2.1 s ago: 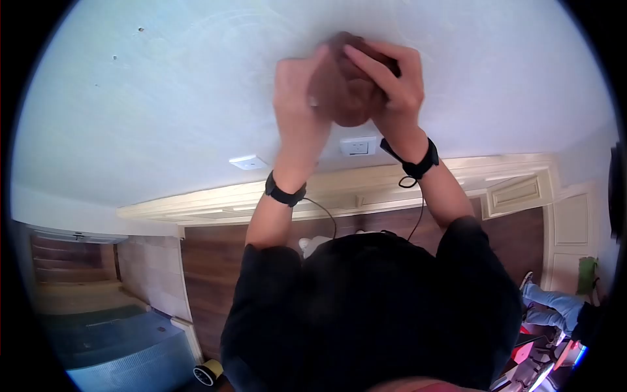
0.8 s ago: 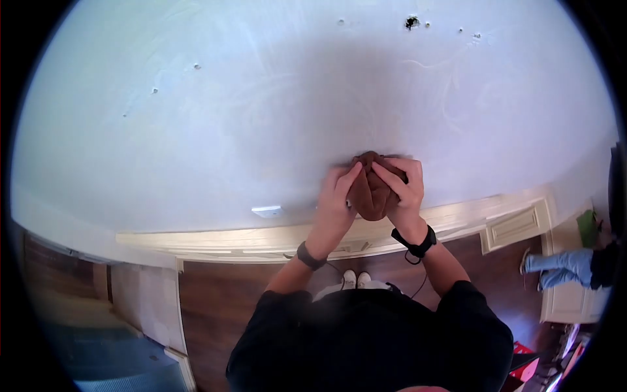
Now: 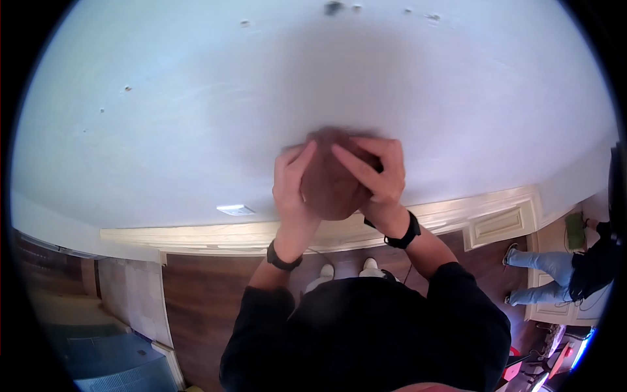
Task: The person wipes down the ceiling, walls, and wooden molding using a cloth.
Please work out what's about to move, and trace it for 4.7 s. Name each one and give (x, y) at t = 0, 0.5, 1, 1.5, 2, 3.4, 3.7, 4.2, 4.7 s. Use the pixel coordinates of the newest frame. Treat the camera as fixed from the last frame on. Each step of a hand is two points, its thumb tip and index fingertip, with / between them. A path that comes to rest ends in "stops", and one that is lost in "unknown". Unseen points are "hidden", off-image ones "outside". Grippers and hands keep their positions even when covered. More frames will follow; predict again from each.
brown cloth: (333, 176) (422, 191) (455, 174) (446, 192) (378, 222) (387, 227) (352, 231) (397, 231) (374, 232)
left hand: (326, 171)/(313, 141) (407, 194)/(413, 168) (442, 165)/(446, 147) (435, 201)/(443, 178) (371, 226)/(369, 215) (384, 233)/(379, 224) (350, 233)/(342, 231) (384, 231)/(386, 221) (368, 235)/(365, 225)
right hand: (344, 170)/(335, 148) (421, 184)/(424, 173) (456, 165)/(464, 153) (444, 188)/(449, 178) (382, 222)/(379, 213) (393, 226)/(386, 217) (361, 230)/(352, 221) (397, 235)/(396, 219) (382, 236)/(376, 222)

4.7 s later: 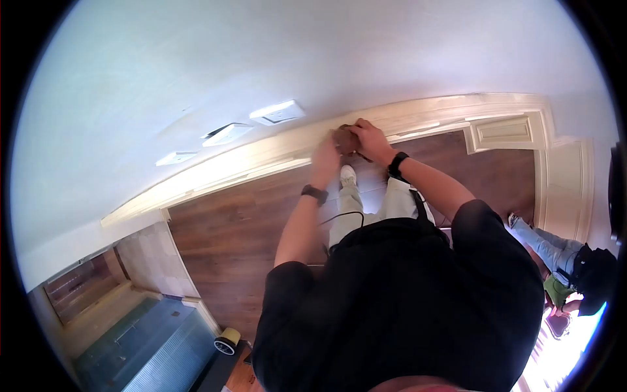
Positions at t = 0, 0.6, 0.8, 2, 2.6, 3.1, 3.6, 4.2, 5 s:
brown cloth: (346, 140) (423, 119) (439, 117) (510, 95) (482, 66) (463, 58) (503, 61) (543, 79) (556, 93)
left hand: (338, 145)/(334, 133) (422, 116)/(419, 112) (431, 114)/(429, 110) (517, 119)/(493, 66) (471, 78)/(477, 47) (458, 77)/(447, 42) (496, 78)/(496, 48) (535, 83)/(536, 67) (550, 95)/(557, 81)
right hand: (356, 144)/(346, 128) (430, 121)/(424, 113) (448, 119)/(445, 110) (512, 99)/(516, 73) (485, 76)/(490, 53) (475, 75)/(475, 47) (513, 84)/(517, 54) (546, 90)/(552, 72) (551, 92)/(559, 84)

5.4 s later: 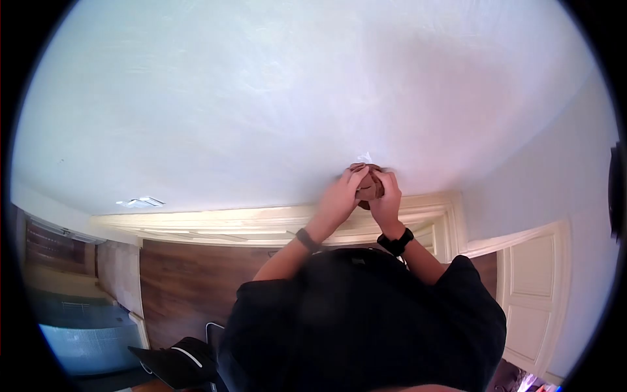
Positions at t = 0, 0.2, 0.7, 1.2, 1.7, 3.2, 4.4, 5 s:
brown cloth: (368, 185) (347, 179) (410, 154) (397, 167) (338, 98) (325, 209) (356, 211) (438, 203)
left hand: (358, 192)/(366, 167) (336, 189)/(336, 163) (398, 161)/(412, 126) (387, 177)/(396, 147) (335, 111)/(314, 66) (322, 214)/(317, 204) (356, 214)/(358, 208) (435, 209)/(430, 199)
right hand: (371, 188)/(373, 172) (352, 185)/(351, 166) (407, 159)/(416, 136) (394, 171)/(405, 153) (360, 110)/(343, 70) (333, 218)/(327, 202) (364, 217)/(359, 205) (443, 211)/(444, 199)

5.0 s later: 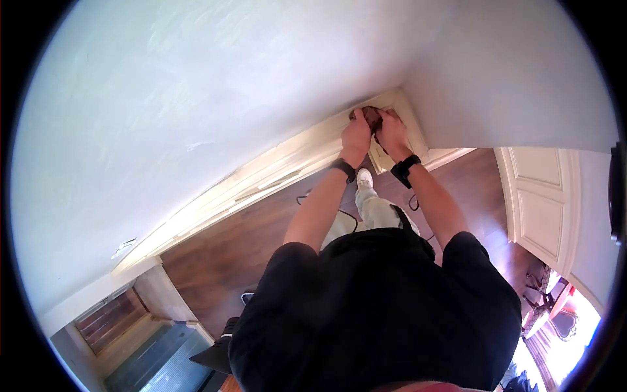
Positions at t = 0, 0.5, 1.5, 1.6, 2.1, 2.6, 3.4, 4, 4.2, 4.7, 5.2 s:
brown cloth: (370, 119) (344, 133) (273, 130) (267, 134) (193, 128) (307, 84) (85, 50) (323, 73) (345, 77) (405, 51) (373, 103)
left hand: (369, 127)/(358, 117) (342, 138)/(335, 129) (276, 143)/(250, 123) (272, 146)/(245, 129) (214, 136)/(167, 120) (300, 106)/(275, 72) (103, 79)/(65, 56) (307, 97)/(286, 57) (329, 96)/(318, 59) (384, 68)/(384, 35) (360, 113)/(357, 99)
right hand: (380, 126)/(377, 110) (354, 139)/(347, 125) (302, 123)/(269, 122) (293, 129)/(260, 131) (226, 113)/(168, 127) (333, 82)/(302, 64) unknown

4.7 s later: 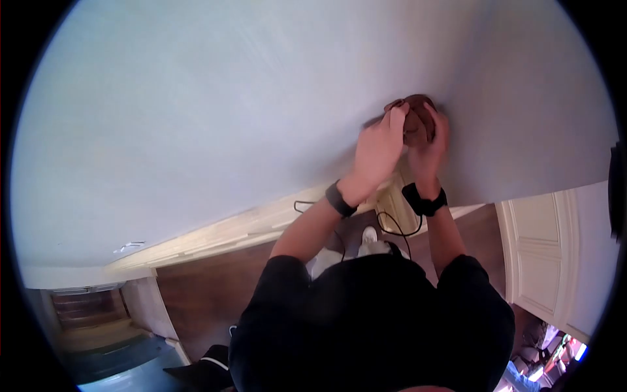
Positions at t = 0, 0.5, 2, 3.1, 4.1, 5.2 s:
brown cloth: (415, 120) (388, 162) (343, 179) (360, 187) (402, 178) (418, 219)
left hand: (398, 132)/(401, 106) (376, 169)/(374, 157) (342, 188)/(332, 181) (359, 198)/(351, 193) (403, 181)/(400, 172) (423, 227)/(416, 212)
right hand: (414, 125)/(425, 104) (387, 167)/(389, 155) (349, 183)/(344, 170) (373, 189)/(362, 176) (409, 185)/(410, 170) (424, 225)/(420, 209)

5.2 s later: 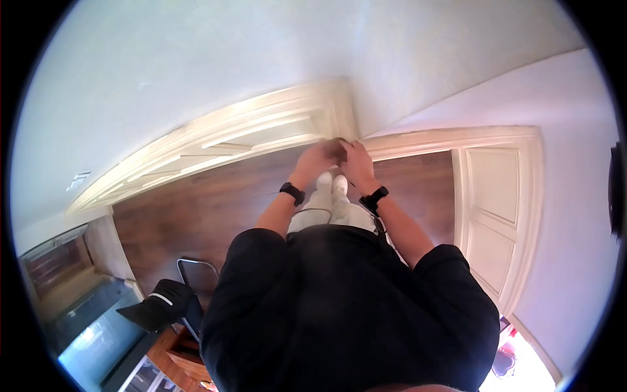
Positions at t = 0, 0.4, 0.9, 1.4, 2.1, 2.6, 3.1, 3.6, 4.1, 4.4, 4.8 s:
brown cloth: (336, 151) (360, 155) (362, 154) (418, 144) (427, 146) (437, 147) (466, 142) (447, 150) (501, 144) (484, 127) (437, 133)
left hand: (338, 159)/(335, 143) (358, 163)/(352, 149) (363, 161)/(362, 152) (416, 148)/(406, 141) (438, 152)/(424, 143) (449, 153)/(442, 147) (465, 151)/(453, 139) (445, 156)/(438, 147) (486, 153)/(490, 128) (464, 139)/(464, 113) (426, 145)/(422, 124)
right hand: (343, 159)/(339, 141) (366, 159)/(362, 146) (366, 158)/(361, 149) (427, 149)/(423, 141) (433, 149)/(427, 139) (437, 152)/(432, 138) (472, 150)/(471, 135) (457, 155)/(454, 140) (508, 146)/(521, 132) (498, 127)/(509, 116) (446, 134)/(452, 118)

